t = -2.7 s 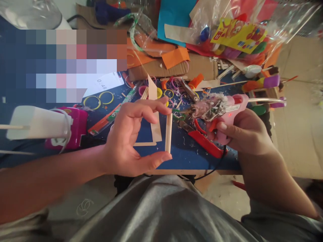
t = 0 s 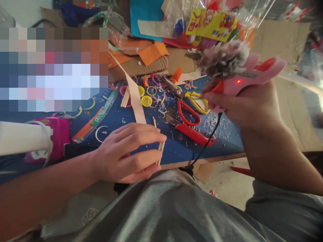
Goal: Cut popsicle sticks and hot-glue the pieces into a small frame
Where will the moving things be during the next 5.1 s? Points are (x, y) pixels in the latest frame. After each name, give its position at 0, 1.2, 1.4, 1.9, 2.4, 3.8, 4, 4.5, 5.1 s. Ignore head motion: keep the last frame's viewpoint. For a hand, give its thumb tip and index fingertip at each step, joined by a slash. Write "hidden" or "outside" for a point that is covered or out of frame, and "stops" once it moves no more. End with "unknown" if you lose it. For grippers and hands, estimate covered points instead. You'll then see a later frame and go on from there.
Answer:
pink hot glue gun: (237, 71) (188, 114) (192, 117) (193, 119) (193, 122) (192, 123) (193, 123) (194, 122) (195, 121)
glued bundle of wooden sticks: (160, 153) (144, 118) (143, 118) (144, 121) (145, 122) (147, 123) (147, 123) (150, 125) (150, 128)
left hand: (163, 169)/(156, 157) (152, 148)/(135, 110) (151, 145)/(134, 112) (153, 149)/(137, 116) (153, 157)/(139, 117) (155, 158)/(141, 120) (155, 155)/(141, 120) (154, 153)/(141, 123) (154, 164)/(142, 128)
right hand: (199, 96)/(209, 89) (184, 129)/(187, 132) (184, 136)/(188, 138) (186, 137)/(173, 129) (182, 142)/(170, 134) (182, 142)/(170, 136) (183, 142)/(171, 137) (184, 141)/(173, 135) (183, 141)/(171, 132)

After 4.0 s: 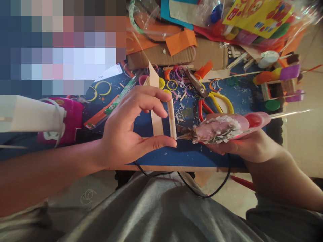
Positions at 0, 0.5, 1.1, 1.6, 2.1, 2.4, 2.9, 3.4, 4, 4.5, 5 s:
pink hot glue gun: (226, 128) (227, 126) (228, 125) (229, 124) (234, 119) (236, 116) (236, 116) (233, 124) (236, 117) (241, 116) (233, 122)
glued bundle of wooden sticks: (172, 119) (173, 122) (175, 126) (176, 130) (178, 133) (178, 135) (179, 137) (178, 134) stops
left hand: (174, 157)/(167, 116) (173, 154)/(165, 119) (173, 167)/(167, 125) (172, 174)/(169, 130) (174, 174)/(169, 132) (169, 180)/(167, 134) (177, 175)/(167, 135) (170, 180)/(166, 136) (172, 180)/(166, 137) (173, 179)/(165, 137) (173, 175)/(168, 138)
right hand: (207, 147)/(195, 139) (208, 146)/(195, 137) (205, 146)/(196, 134) (209, 144)/(197, 135) (214, 138)/(203, 135) (209, 133)/(203, 126) (208, 133)/(206, 131) (211, 144)/(200, 131) (209, 137)/(200, 126) (212, 136)/(203, 125) (208, 142)/(199, 129)

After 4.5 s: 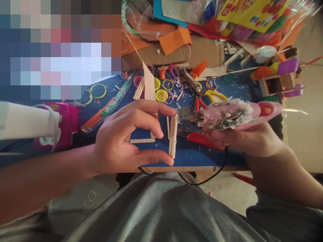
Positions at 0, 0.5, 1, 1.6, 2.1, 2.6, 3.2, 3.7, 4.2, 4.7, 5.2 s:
pink hot glue gun: (236, 115) (229, 121) (228, 128) (227, 134) (228, 126) (231, 117) (228, 130) (225, 136) (225, 133) (227, 129) (229, 125)
left hand: (169, 181)/(159, 139) (169, 177)/(162, 140) (166, 181)/(160, 139) (169, 169)/(158, 135) (170, 163)/(159, 134) (172, 166)/(159, 138) (173, 164)/(158, 138) (210, 205)/(187, 133) (168, 177)/(158, 140) (173, 151)/(158, 130) (169, 181)/(158, 144)
right hand: (208, 135)/(199, 124) (205, 142)/(194, 129) (203, 148)/(196, 134) (209, 151)/(197, 145) (205, 148)/(194, 138) (203, 138)/(194, 126) (203, 151)/(195, 139) (207, 155)/(194, 144) (207, 151)/(194, 135) (203, 151)/(197, 137) (204, 147)/(197, 135)

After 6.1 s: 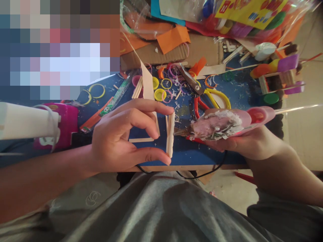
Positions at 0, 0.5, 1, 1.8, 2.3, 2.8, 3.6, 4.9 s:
pink hot glue gun: (226, 124) (226, 132) (225, 128) (230, 120) (247, 99) (179, 107) (259, 111) (247, 124)
glued bundle of wooden sticks: (170, 134) (169, 132) (170, 135) (171, 138) (148, 109) (131, 116) (167, 127) (167, 127)
thin wooden stick piece: (167, 124) (167, 124) (167, 124) (167, 124) (167, 124) (165, 128) (175, 127) (165, 130)
left hand: (172, 160)/(154, 139) (175, 160)/(153, 138) (174, 160)/(154, 141) (172, 160)/(156, 136) (159, 134)/(127, 98) (155, 173)/(97, 104) (170, 165)/(149, 129) (169, 160)/(155, 137)
right hand: (202, 147)/(191, 137) (205, 152)/(196, 136) (201, 148)/(194, 135) (203, 144)/(192, 130) (215, 118)/(207, 119) (168, 140)/(171, 111) (168, 149)/(164, 116) (168, 148)/(162, 103)

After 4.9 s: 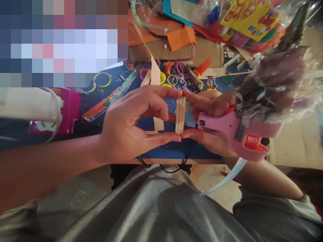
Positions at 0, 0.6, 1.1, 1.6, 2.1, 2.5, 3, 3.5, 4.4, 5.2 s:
pink hot glue gun: (257, 111) (259, 112) (260, 114) (258, 121) (248, 122) (242, 123) (233, 125) (232, 126) (230, 124) (230, 123)
glued bundle of wooden sticks: (179, 116) (181, 114) (181, 114) (180, 114) (181, 111) (174, 116) (172, 119) stops
thin wooden stick piece: (183, 115) (185, 114) (185, 114) (184, 114) (181, 115) (179, 116) (176, 119) stops
left hand: (177, 149)/(169, 124) (220, 149)/(189, 105) (177, 135)/(166, 123) (180, 139)/(166, 126) (180, 127)/(171, 110) (188, 126)/(172, 124) (194, 127)/(170, 129) (191, 126)/(172, 128) (195, 128)/(173, 128) (196, 127)/(174, 126)
right hand: (177, 138)/(177, 92) (180, 135)/(178, 88) stops

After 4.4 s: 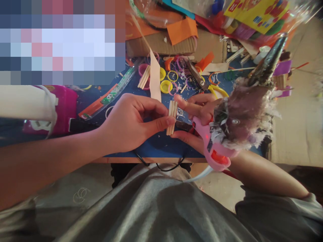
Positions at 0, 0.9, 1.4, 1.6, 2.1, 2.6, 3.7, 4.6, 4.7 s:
pink hot glue gun: (231, 123) (230, 122) (229, 121) (235, 113) (271, 86) (272, 80) (251, 87) (262, 66) (251, 69)
glued bundle of wooden sticks: (171, 118) (171, 118) (171, 117) (170, 116) (169, 112) (167, 111) (175, 125) (166, 104) (165, 101)
thin wooden stick piece: (175, 118) (175, 118) (174, 118) (174, 116) (174, 113) (172, 111) (177, 128) (169, 105) (168, 102)
left hand: (194, 127)/(172, 127) (195, 126)/(172, 125) (191, 126)/(169, 125) (193, 124)/(167, 122) (184, 120)/(168, 117) (182, 118)/(171, 103) (177, 131)/(174, 131) (176, 107)/(174, 90) (174, 104)/(172, 87)
right hand: (168, 134)/(171, 100) (168, 134)/(172, 98) (167, 135)/(171, 96) (170, 136)/(174, 94) (222, 96)/(228, 93) (205, 105)/(222, 88) (197, 110)/(208, 103) (207, 88)/(219, 88) (205, 87)/(211, 87)

